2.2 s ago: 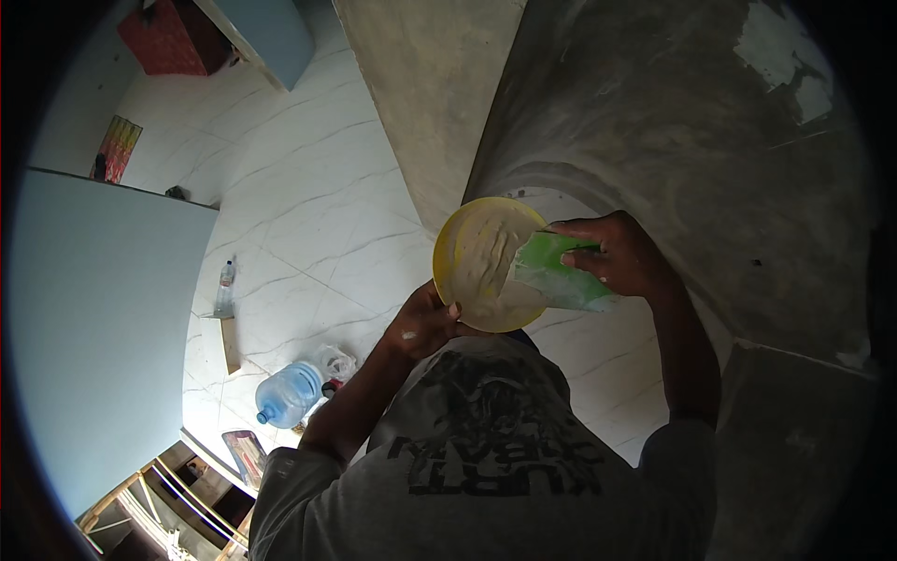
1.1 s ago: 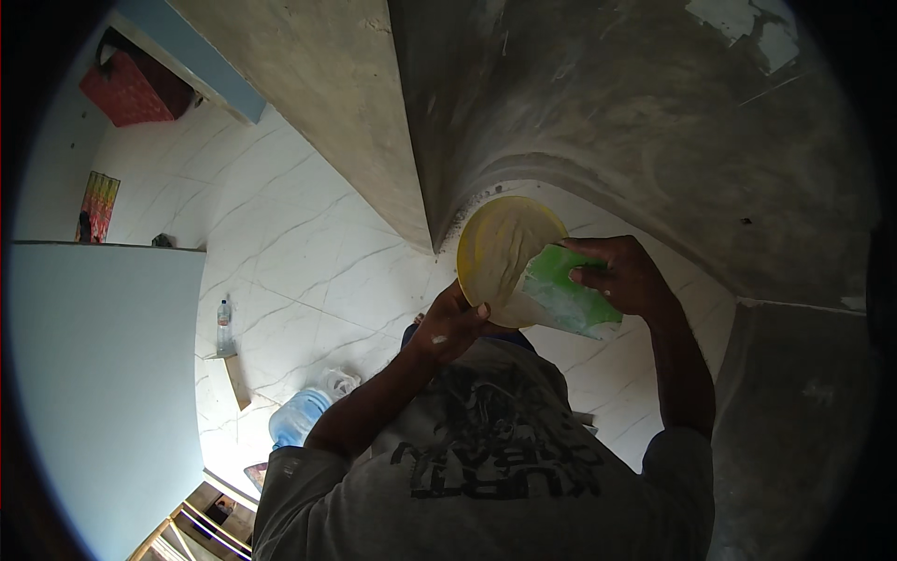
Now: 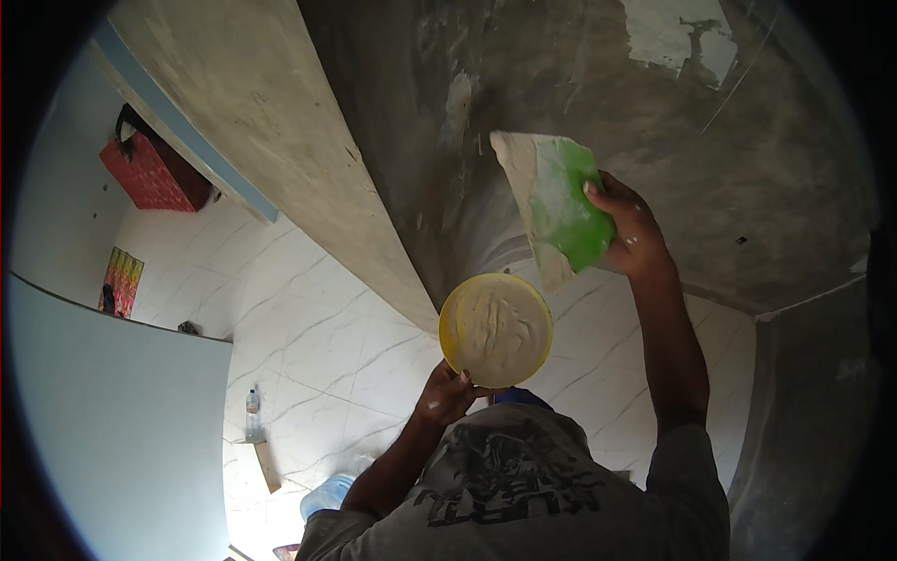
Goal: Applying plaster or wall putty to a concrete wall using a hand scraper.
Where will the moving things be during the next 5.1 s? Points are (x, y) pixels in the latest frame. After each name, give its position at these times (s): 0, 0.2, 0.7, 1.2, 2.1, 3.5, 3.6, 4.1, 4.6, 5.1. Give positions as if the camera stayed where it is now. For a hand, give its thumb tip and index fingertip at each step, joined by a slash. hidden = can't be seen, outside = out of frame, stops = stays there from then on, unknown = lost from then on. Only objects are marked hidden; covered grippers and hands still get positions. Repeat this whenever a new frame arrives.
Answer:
yellow bowl of putty: (496, 330) (496, 328) (486, 332) (487, 334) (486, 336) (479, 335) stops
green plastic scraper: (556, 203) (544, 138) (554, 116) (526, 46) (546, 96) (533, 128) (532, 129) (542, 126) (514, 117) (508, 139)
left hand: (468, 372)/(480, 348) (468, 370)/(481, 344) (462, 372)/(474, 346) (464, 371)/(477, 347) (464, 376)/(478, 353) (460, 377)/(471, 355) (460, 377)/(472, 353) (457, 378)/(466, 353) stops
right hand: (588, 186)/(571, 174) (576, 123)/(570, 114) (580, 95)/(574, 83) outside (561, 113)/(569, 99) (540, 147)/(542, 134) (539, 150)/(541, 138) (550, 142)/(549, 135) (516, 155)/(522, 132) (513, 182)/(519, 150)

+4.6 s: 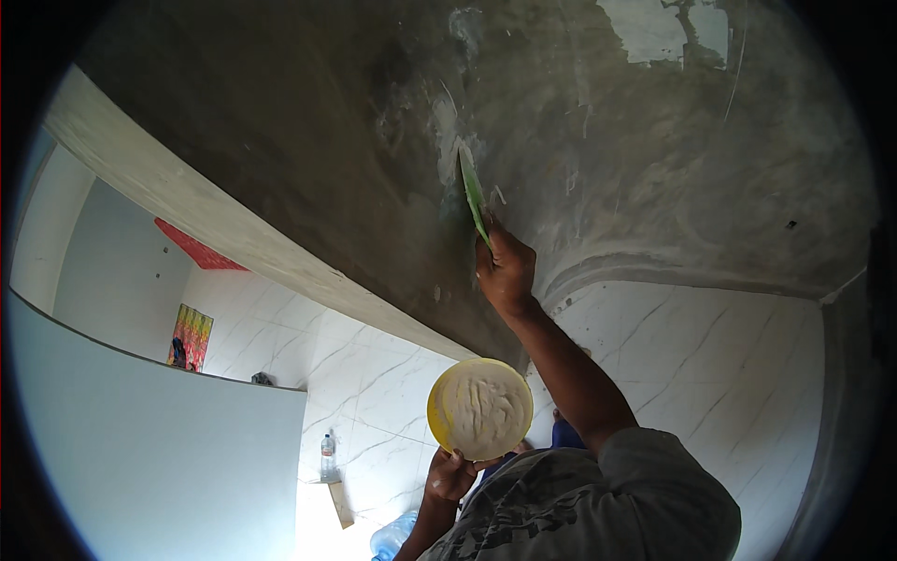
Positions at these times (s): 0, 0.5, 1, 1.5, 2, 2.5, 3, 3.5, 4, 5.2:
green plastic scraper: (474, 194) (473, 219) (513, 178) (519, 234) (529, 233) (514, 221) (505, 191) (478, 187) (476, 205) (505, 208)
right hand: (486, 232)/(483, 210) (491, 260)/(483, 232) (522, 201)/(524, 188) (528, 251)/(527, 244) (534, 237)/(535, 232) (526, 228)/(524, 220) (512, 214)/(512, 203) (488, 225)/(488, 195) (489, 252)/(485, 219) (510, 221)/(510, 214)

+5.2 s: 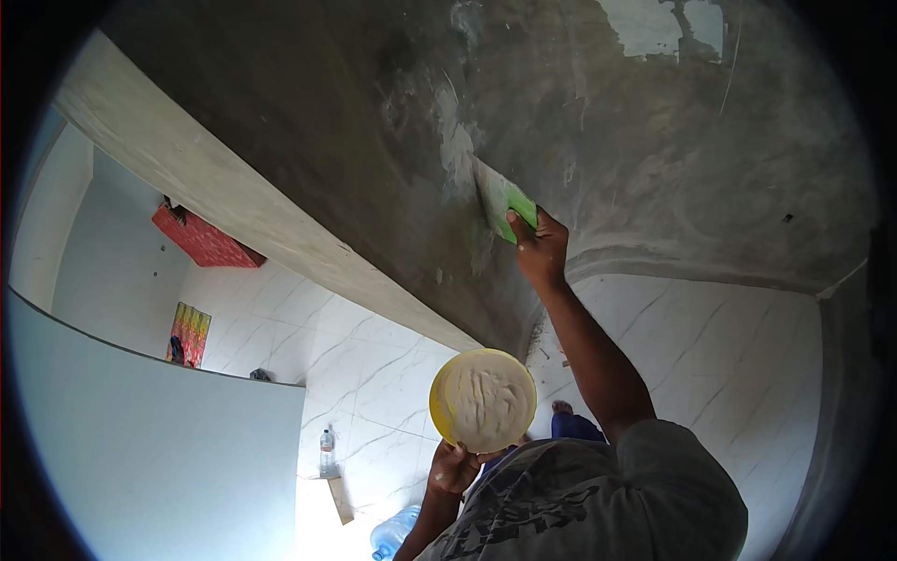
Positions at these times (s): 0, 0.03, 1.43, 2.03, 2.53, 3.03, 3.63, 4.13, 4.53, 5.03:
green plastic scraper: (505, 201) (506, 202) (541, 177) (501, 170) (487, 169) (484, 175) (499, 141) (502, 158) (503, 174) (504, 189)
right hand: (510, 213)/(510, 206) (510, 214)/(510, 206) (555, 179)/(556, 167) (508, 194)/(512, 181) (499, 197)/(500, 179) (500, 209)/(495, 180) (519, 156)/(519, 141) (528, 174)/(516, 154) (525, 191)/(516, 172) (515, 198)/(515, 185)

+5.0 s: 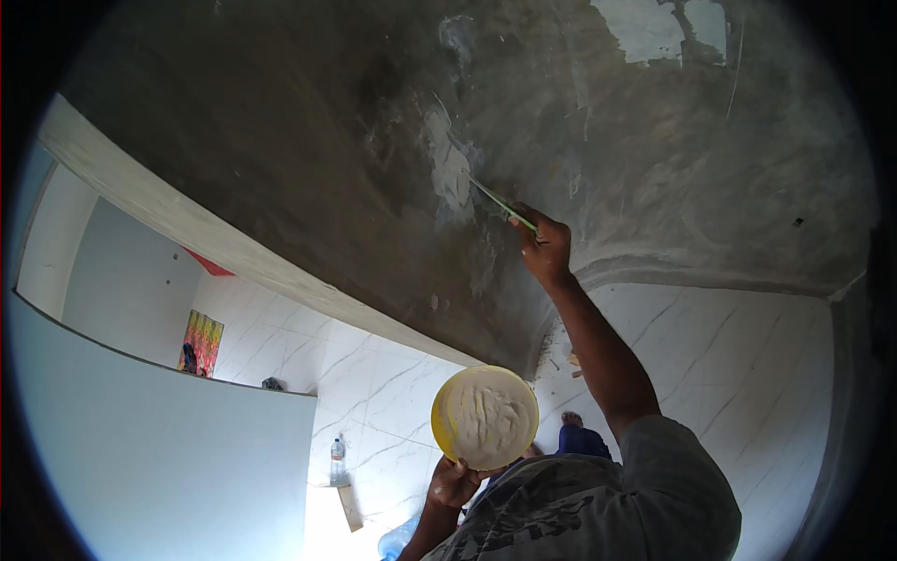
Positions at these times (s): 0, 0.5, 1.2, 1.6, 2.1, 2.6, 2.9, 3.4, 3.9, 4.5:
green plastic scraper: (505, 208) (506, 222) (513, 212) (490, 201) (468, 192) (444, 219) (473, 237) (490, 133) (483, 163) (485, 212)
right hand: (515, 217)/(515, 203) (513, 236)/(514, 225) (517, 227)/(521, 219) (497, 226)/(497, 209) (487, 232)/(479, 204) (464, 260)/(453, 234) (500, 257)/(494, 238) (499, 144)/(498, 129) (511, 180)/(492, 159) (514, 224)/(495, 212)

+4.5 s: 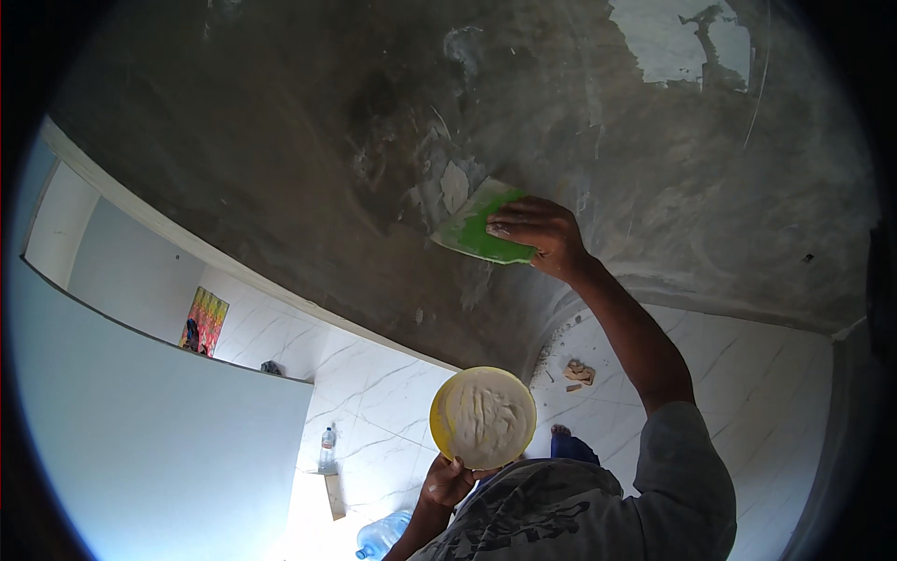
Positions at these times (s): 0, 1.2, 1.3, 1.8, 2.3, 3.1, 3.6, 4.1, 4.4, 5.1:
yellow bowl of putty: (482, 418) (465, 422) (464, 422) (463, 422) (468, 421) (472, 422) (469, 422) (464, 424) stops
green plastic scraper: (486, 226) (474, 199) (470, 199) (447, 191) (519, 180) (500, 202) (500, 218) (500, 224) (498, 227) (496, 235)
left hand: (457, 459)/(473, 432) (441, 461)/(458, 435) (440, 461)/(457, 435) (439, 462)/(459, 437) (444, 463)/(463, 435) (446, 462)/(464, 435) (445, 461)/(462, 436) (439, 461)/(458, 436) stops
right hand: (514, 240)/(496, 227) (484, 228)/(483, 206) (478, 231)/(476, 207) (460, 232)/(452, 196) (519, 202)/(524, 181) (502, 211)/(503, 196) (501, 229)/(504, 213) (500, 238)/(505, 222) (499, 240)/(505, 224) (499, 248)/(504, 232)

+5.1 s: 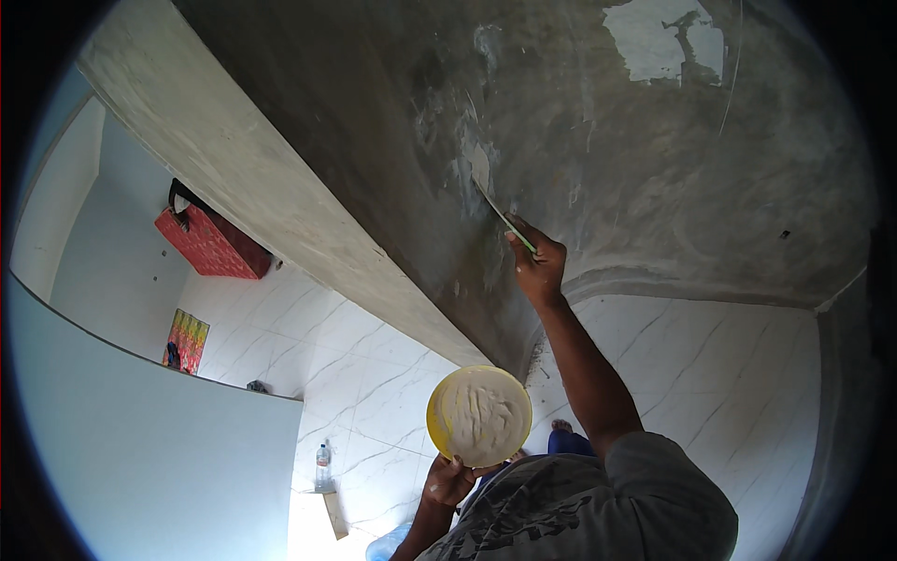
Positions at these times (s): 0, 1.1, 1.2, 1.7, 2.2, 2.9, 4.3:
green plastic scraper: (506, 220) (545, 226) (551, 231) (560, 282) (500, 248) (518, 245) (561, 333)
right hand: (509, 233)/(513, 217) (553, 228)/(552, 223) (561, 234)/(560, 229) (568, 282)/(567, 279) (497, 282)/(500, 265) (519, 255)/(519, 249) (569, 330)/(570, 324)

